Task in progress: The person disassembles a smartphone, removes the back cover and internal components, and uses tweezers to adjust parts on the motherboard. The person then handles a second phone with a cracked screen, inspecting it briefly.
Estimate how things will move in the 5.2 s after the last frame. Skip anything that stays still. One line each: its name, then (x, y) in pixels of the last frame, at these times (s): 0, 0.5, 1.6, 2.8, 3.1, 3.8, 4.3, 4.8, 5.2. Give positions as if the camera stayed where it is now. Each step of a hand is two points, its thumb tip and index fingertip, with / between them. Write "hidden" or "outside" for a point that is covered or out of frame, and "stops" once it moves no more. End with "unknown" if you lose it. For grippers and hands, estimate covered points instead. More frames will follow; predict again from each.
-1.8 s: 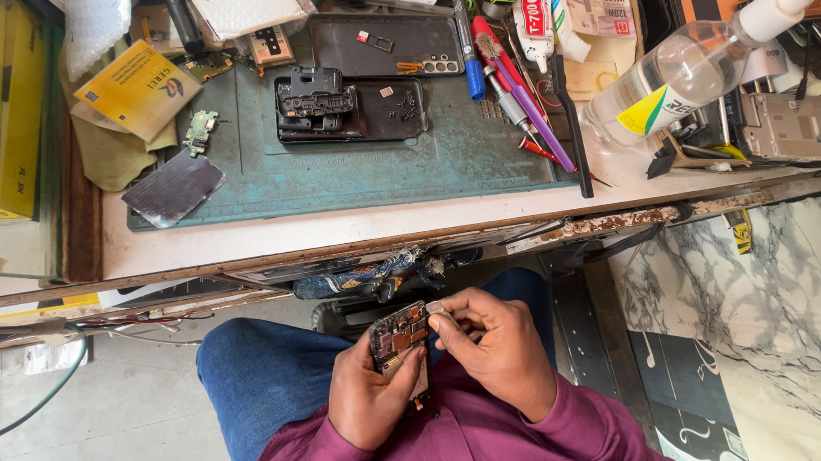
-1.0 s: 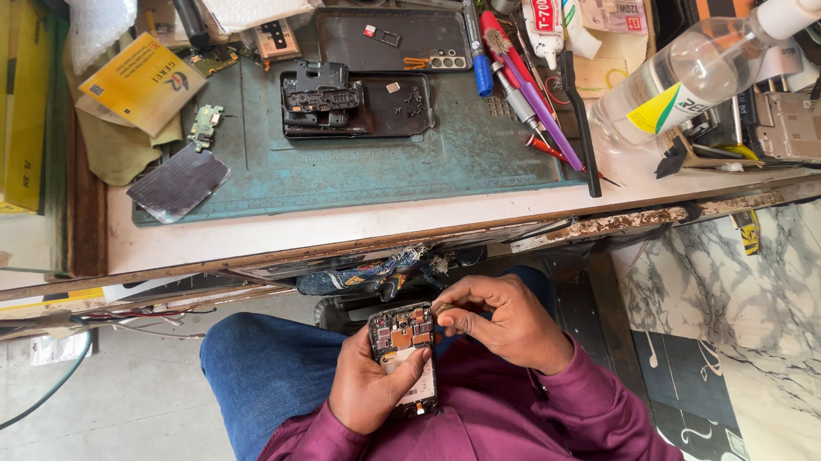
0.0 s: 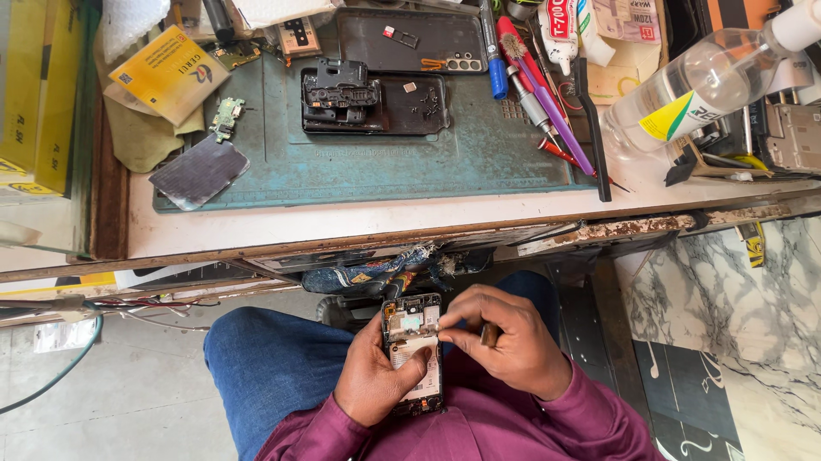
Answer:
tape-wrapped pry blade: (489, 334) (495, 347) (491, 357) (494, 382) (493, 383) (478, 363) (504, 316) (501, 185) (487, 171)
left hand: (429, 353)/(423, 318) (433, 355)/(429, 320) (428, 362)/(420, 304) (446, 375)/(429, 324) (446, 373)/(428, 324) (436, 357)/(419, 301) (431, 348)/(415, 293) (431, 352)/(413, 284) (431, 354)/(416, 286)
right hand: (443, 339)/(446, 322) (446, 350)/(450, 335) (449, 357)/(452, 347) (456, 383)/(452, 374) (453, 384)/(451, 374) (450, 371)/(444, 354) (493, 319)/(459, 291) (500, 188)/(508, 179) (556, 160)/(558, 144)

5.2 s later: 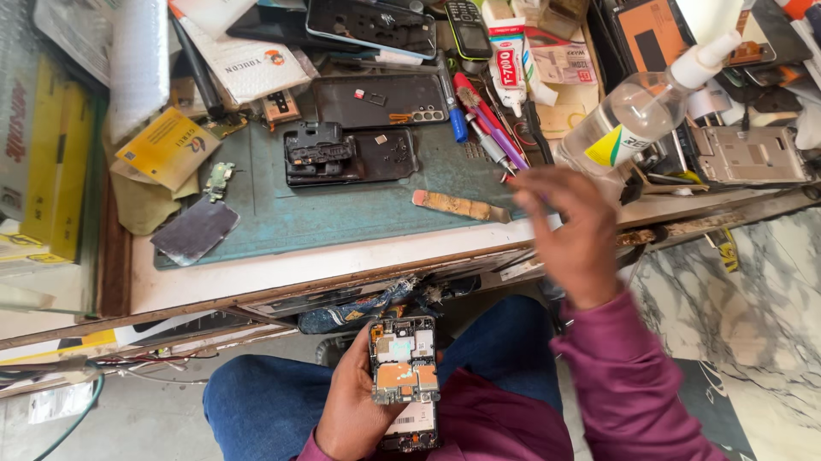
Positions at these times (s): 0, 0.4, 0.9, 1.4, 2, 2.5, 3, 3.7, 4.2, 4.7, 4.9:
opened smartphone with exposed motherboard: (405, 383) (412, 379) (419, 388) (422, 392) (419, 390) (421, 389) (420, 390) (422, 391) (420, 389) (423, 395) (429, 399)
metal tweezers: hidden hidden hidden hidden (514, 120) (526, 104) hidden hidden (569, 38) (504, 307) (500, 351)
left hand: (425, 384)/(406, 319) (433, 381)/(414, 316) (440, 388)/(423, 323) (445, 388)/(428, 328) (441, 387)/(420, 321) (440, 387)/(424, 323) (441, 387)/(424, 324) (444, 385)/(426, 327) (441, 385)/(423, 320) (450, 395)/(438, 325) (458, 402)/(446, 338)
right hand: (517, 191)/(517, 177) (544, 192)/(538, 170) (512, 125)/(509, 117) (516, 137)/(514, 114) (528, 138)/(513, 101) (538, 91)/(539, 88) (520, 119)/(520, 120) (513, 124)/(511, 108) (582, 19)/(596, 17) (494, 323)/(496, 307) (494, 366)/(491, 356)

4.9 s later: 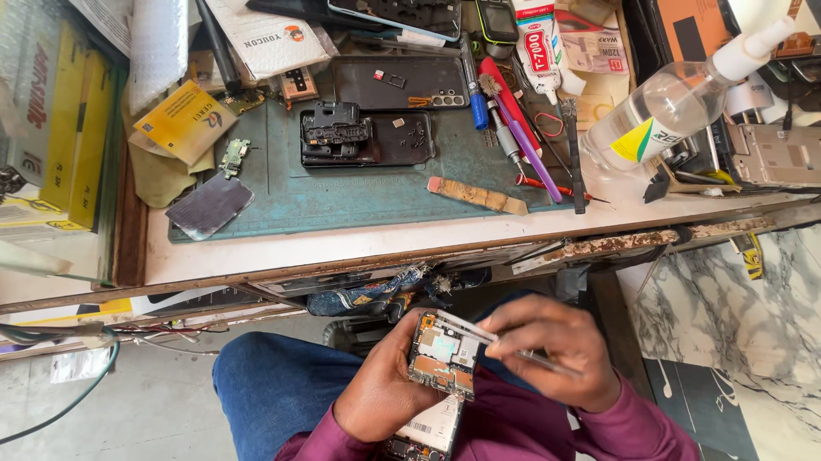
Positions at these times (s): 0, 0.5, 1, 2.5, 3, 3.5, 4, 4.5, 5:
metal tweezers: (508, 344) (498, 363) (490, 357) (511, 341) (511, 353) (505, 351) (511, 359) (513, 372) (539, 332)
left hand: (462, 392)/(453, 327) (466, 393)/(459, 331) (472, 399)/(463, 332) (468, 396)/(462, 333) (469, 390)/(462, 336) (472, 385)/(460, 335) (478, 399)/(461, 339) (436, 342)/(457, 327) (429, 335)/(455, 327)
right hand: (501, 359)/(499, 349) (486, 373)/(483, 365) (490, 375)/(485, 365) (498, 348)/(498, 338) (495, 362)/(498, 347) (487, 357)/(488, 343) (495, 362)/(501, 352) (493, 378)/(501, 368) (528, 340)/(534, 328)

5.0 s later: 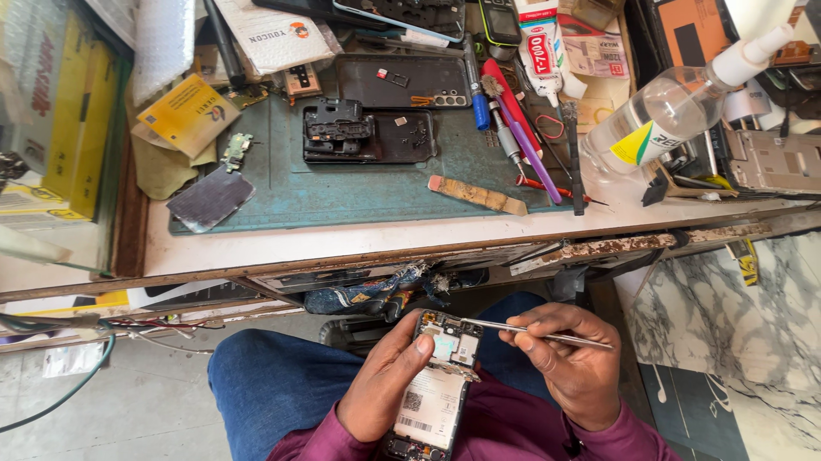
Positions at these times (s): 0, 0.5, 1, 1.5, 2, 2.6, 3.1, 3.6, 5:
opened smartphone with exposed motherboard: (434, 388) (433, 389) (433, 389) (434, 391) (430, 387) (436, 386) (439, 388) (441, 387) (423, 317)
metal tweezers: (536, 333) (546, 333) (502, 344) (509, 336) (543, 316) (490, 319) (484, 294) (481, 290) (468, 295)
left hand: (427, 334)/(452, 326) (423, 338)/(449, 322) (425, 339)/(450, 326) (427, 336)/(454, 326) (417, 332)/(448, 317) (428, 336)/(446, 316) (426, 327)/(454, 324) (451, 342)/(463, 333) (416, 301)/(408, 260)
right hand: (525, 341)/(531, 329) (529, 340)/(533, 328) (480, 351)/(486, 340) (489, 342)/(496, 329) (539, 300)/(518, 306) (447, 342)/(445, 302) (446, 311)/(445, 308) (446, 312)/(447, 313) (449, 308)/(426, 279)

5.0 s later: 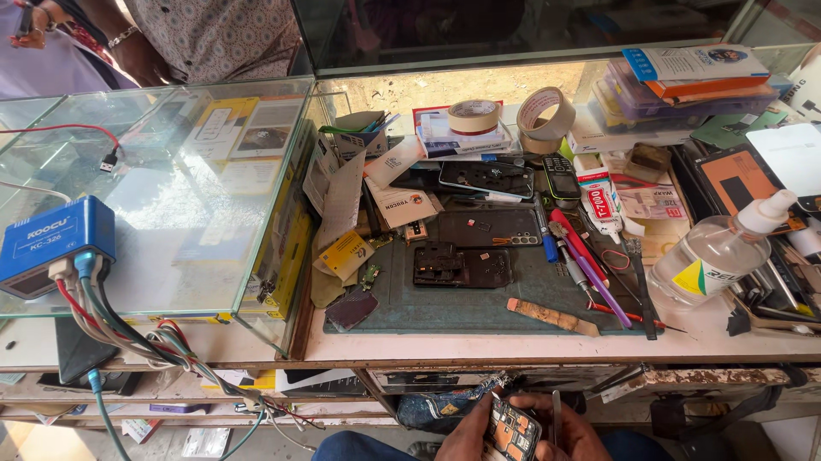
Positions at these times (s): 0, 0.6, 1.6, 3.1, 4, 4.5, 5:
opened smartphone with exposed motherboard: (511, 438) (506, 432) (487, 447) (463, 344) (455, 318) stops
metal tweezers: (557, 420) (562, 423) (569, 435) (567, 438) (577, 438) (575, 440) (578, 325)
left hand: (502, 419)/(495, 376) (515, 413)/(507, 371) outside/(477, 392) (486, 376)/(478, 303) (475, 351)/(480, 285) (476, 354)/(484, 289) (475, 351)/(482, 299)
right hand: (537, 431)/(514, 398) (528, 425)/(522, 402) (535, 452)/(533, 423) (542, 438)/(531, 440) (548, 432)/(535, 434) (545, 434)/(535, 432) (551, 324)/(559, 305)

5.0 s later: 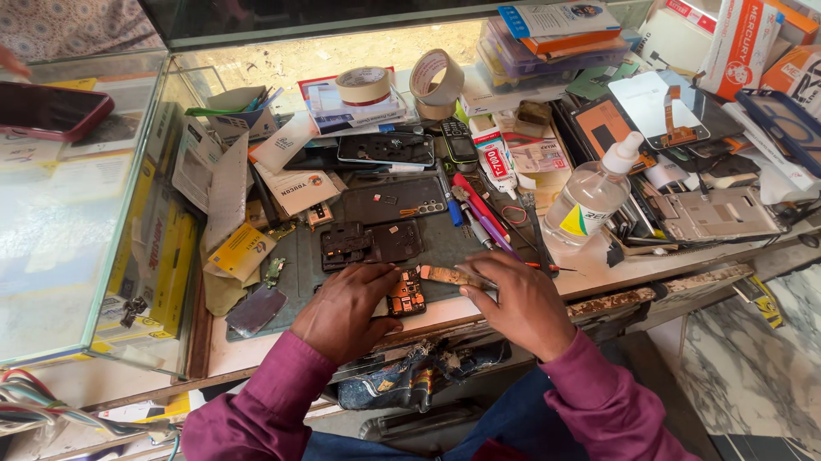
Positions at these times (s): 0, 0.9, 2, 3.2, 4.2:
tape-wrapped pry blade: (457, 278) (488, 258) hidden hidden hidden
metal tweezers: (488, 282) (505, 264) (470, 237) (471, 249) (473, 249)
phone in a maroon case: (49, 111) (49, 111) (49, 111) (56, 111) outside
left hand: (397, 326)/(398, 273) (376, 319)/(364, 283) (256, 282)/(237, 247) (50, 120)/(80, 66) outside
right hand: (464, 285)/(469, 266) (484, 273)/(492, 249) (477, 245)/(465, 220) (469, 259)/(464, 249) (470, 256)/(468, 247)

